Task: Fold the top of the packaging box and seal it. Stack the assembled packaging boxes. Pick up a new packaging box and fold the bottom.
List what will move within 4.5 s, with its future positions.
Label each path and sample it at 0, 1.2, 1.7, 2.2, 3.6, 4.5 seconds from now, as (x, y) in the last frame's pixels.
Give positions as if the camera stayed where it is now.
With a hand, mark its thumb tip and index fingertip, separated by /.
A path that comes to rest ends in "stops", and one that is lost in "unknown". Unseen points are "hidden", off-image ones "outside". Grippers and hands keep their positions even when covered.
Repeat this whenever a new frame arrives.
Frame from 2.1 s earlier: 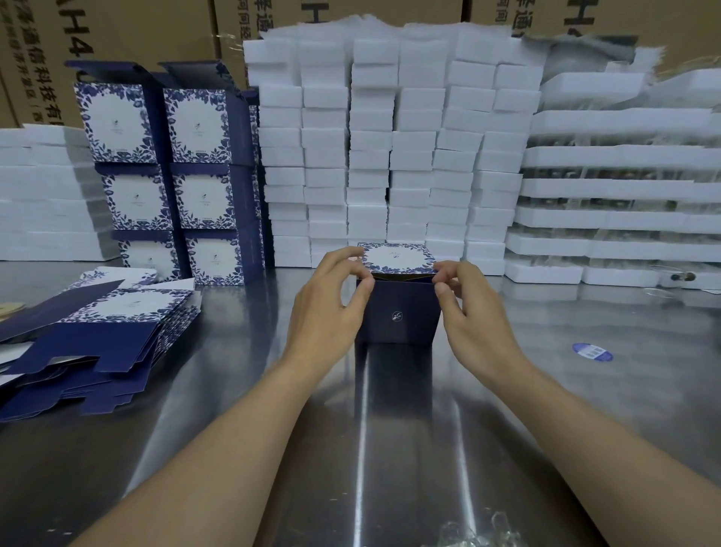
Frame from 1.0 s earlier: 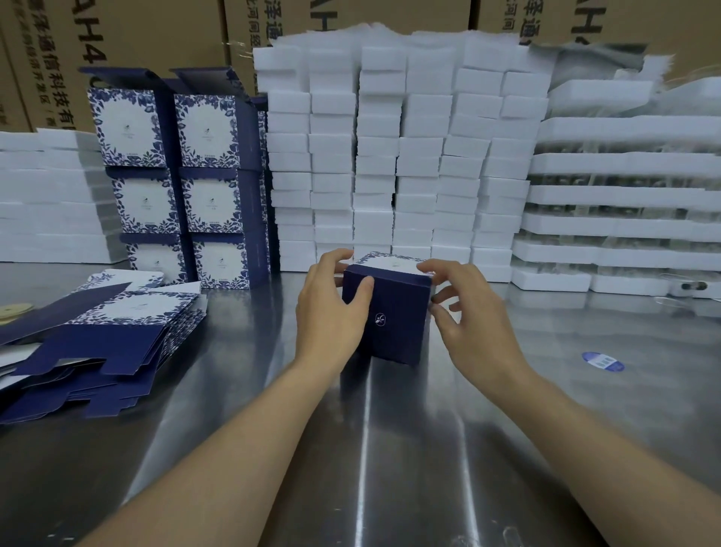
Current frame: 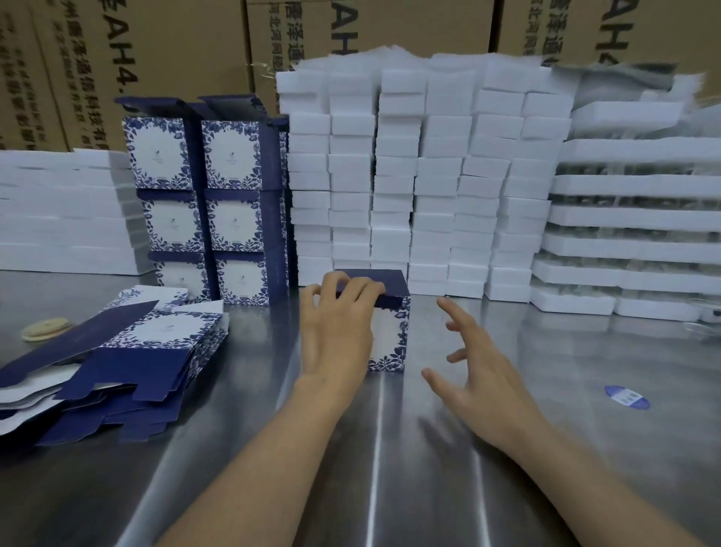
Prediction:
navy and white floral packaging box: (374, 321) (303, 281) stops
navy and white floral packaging box: (141, 345) (121, 342) (127, 240) (385, 235) (426, 287) (451, 280)
left hand: (351, 321)/(375, 290) (211, 332)/(179, 326) (121, 184)/(119, 180) (296, 255)/(319, 261) (402, 295)/(353, 261) (401, 296)/(407, 268)
right hand: (422, 372)/(440, 300) (428, 381)/(423, 334) (429, 383)/(420, 347) (460, 351)/(456, 353) (456, 322)/(449, 327) (449, 309)/(452, 270)

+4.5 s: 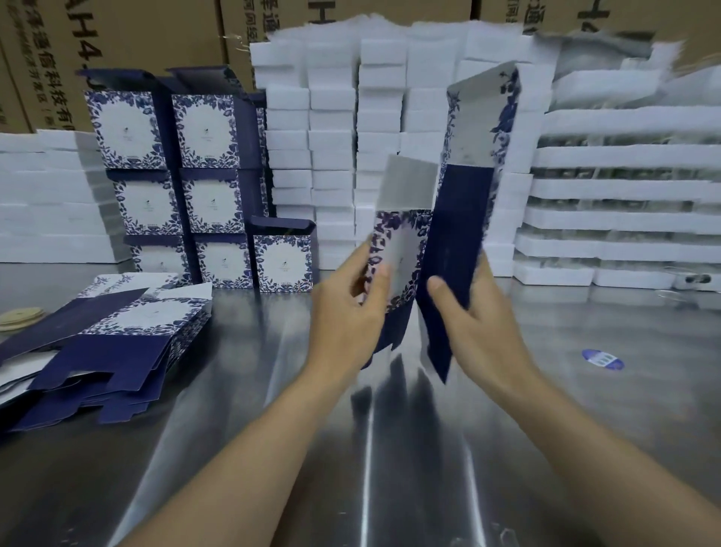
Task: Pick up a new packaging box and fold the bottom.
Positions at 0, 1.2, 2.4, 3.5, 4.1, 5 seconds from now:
navy and white floral packaging box: (430, 242) (413, 267) (434, 246) (415, 263) (407, 265) (438, 260)
left hand: (385, 267)/(389, 239) (354, 262)/(372, 269) (420, 286)/(418, 312) (395, 290)/(392, 317) (391, 289)/(389, 314) (376, 296)/(345, 268)
right hand: (432, 278)/(435, 239) (456, 257)/(429, 270) (424, 270)/(422, 300) (422, 298)/(432, 320) (433, 297)/(443, 320) (511, 247)/(533, 277)

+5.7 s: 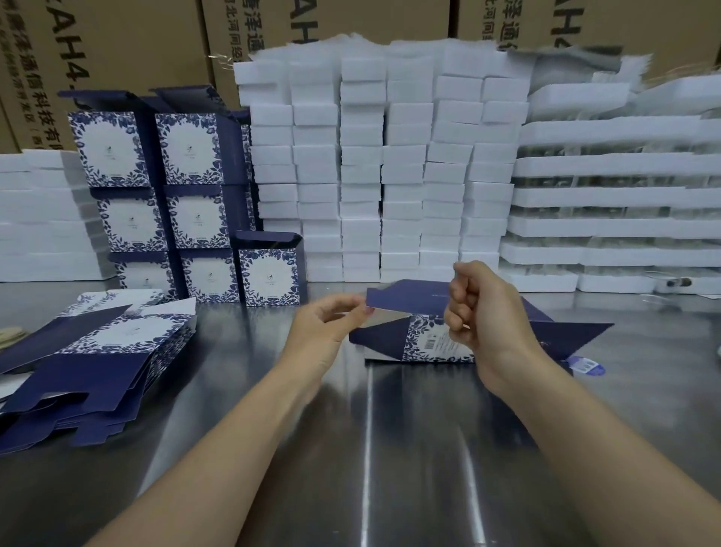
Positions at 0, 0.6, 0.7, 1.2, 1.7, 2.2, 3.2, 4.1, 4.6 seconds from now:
navy and white floral packaging box: (445, 321) (422, 320) (412, 314) (361, 223) (397, 283) (417, 275) (393, 292) (395, 299) (391, 304)
left hand: (374, 306)/(370, 300) (391, 313)/(397, 303) (377, 297)/(383, 289) (287, 272)/(278, 260) (265, 289)/(266, 281) (391, 292)/(386, 329) (383, 304)/(370, 336) (360, 313)/(357, 325) (357, 315)/(354, 335)
right hand: (454, 267)/(460, 298) (429, 274)/(444, 312) (418, 280)/(442, 321) (420, 280)/(444, 310) (424, 283)/(440, 310) (390, 287)/(391, 325) (399, 316)/(402, 332) (431, 307)/(418, 323) (422, 316)/(415, 334)

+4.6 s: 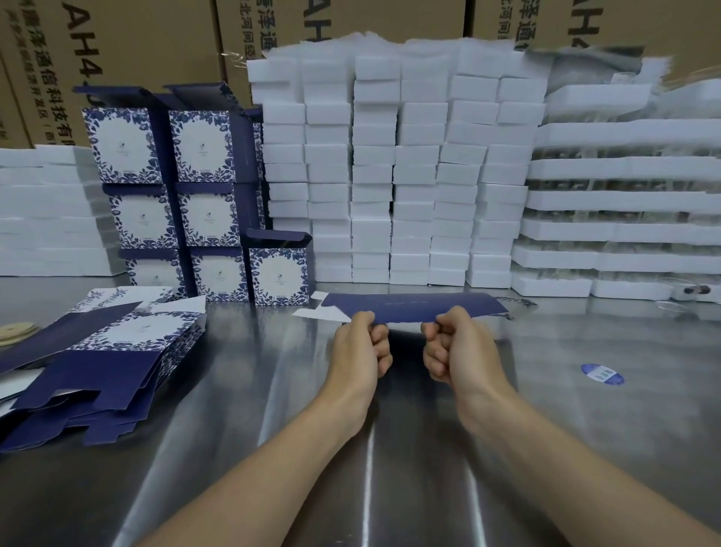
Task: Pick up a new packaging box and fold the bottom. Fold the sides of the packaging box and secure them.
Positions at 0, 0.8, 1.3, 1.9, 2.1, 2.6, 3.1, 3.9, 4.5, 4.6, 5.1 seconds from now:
navy and white floral packaging box: (406, 307) (446, 261) (425, 307) (403, 331) (400, 332) (392, 299) (385, 287) (381, 227) (398, 298) (402, 296) (393, 279)
left hand: (370, 317)/(368, 338) (331, 329)/(339, 317) (346, 331)/(337, 312) (345, 272)/(383, 325) (369, 302)/(374, 321) (334, 280)/(372, 298) (304, 270)/(353, 292) (319, 285)/(306, 245) (394, 325)/(351, 229) (426, 347)/(358, 230) (415, 325)/(359, 226)
right hand: (437, 320)/(431, 339) (494, 256)/(472, 258) (497, 281)/(478, 293) (432, 287)/(422, 286) (435, 301)/(459, 282) (474, 247)/(431, 254) (428, 297)/(438, 242) (479, 247)/(450, 224) (450, 312)/(433, 248) (451, 308)/(442, 251) (432, 318)/(430, 236)

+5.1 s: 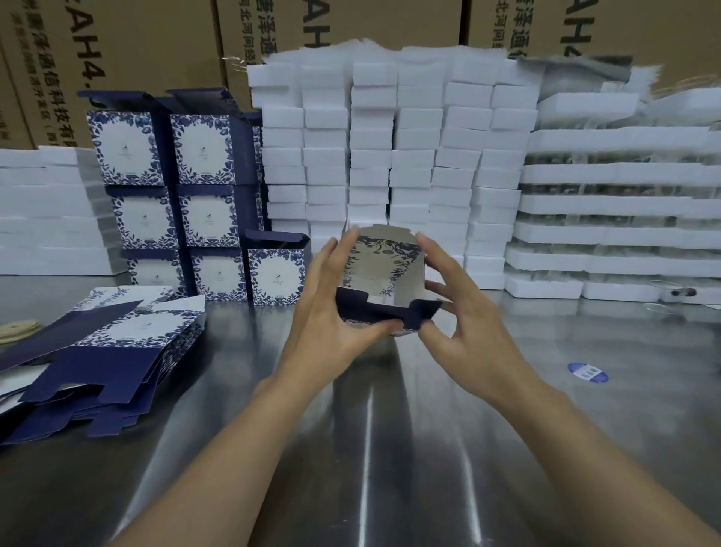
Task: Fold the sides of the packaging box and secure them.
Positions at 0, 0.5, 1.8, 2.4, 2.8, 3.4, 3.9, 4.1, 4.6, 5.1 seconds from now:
navy and white floral packaging box: (385, 280) (388, 277) (414, 268) (407, 252) (404, 246) (396, 248) (397, 251) (394, 260) (401, 240) (378, 270)
left hand: (406, 324)/(353, 229) (386, 296)/(321, 233) (377, 286)/(314, 227) (391, 306)/(392, 332) (377, 314)/(376, 335) (384, 316)/(387, 332) (374, 309)/(371, 327) (378, 304)/(371, 327) (373, 297)/(364, 320) (355, 303)/(352, 331)
right hand: (423, 318)/(421, 240) (423, 289)/(462, 241) (417, 308)/(403, 327) (411, 293)/(397, 320) (409, 312)/(399, 329) (411, 315)/(405, 330) (424, 308)/(420, 325) (434, 308)/(431, 323) (419, 310)/(408, 323) (428, 279)/(430, 314)

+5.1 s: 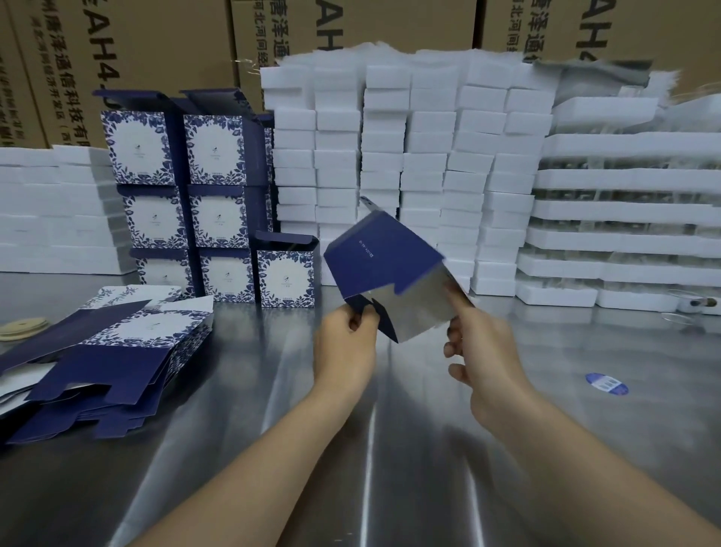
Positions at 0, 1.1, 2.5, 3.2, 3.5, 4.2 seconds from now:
navy and white floral packaging box: (392, 273) (435, 260) (437, 245) (423, 247) stops
left hand: (367, 307)/(364, 336) (400, 286)/(374, 322) (411, 315)/(402, 336) (397, 313)/(394, 337) (401, 313)/(390, 339) (398, 314)/(390, 333)
right hand: (443, 283)/(445, 320) (447, 293)/(436, 326) (429, 318)/(435, 336) (427, 315)/(436, 337) (445, 319)/(452, 334) (441, 303)/(443, 325)

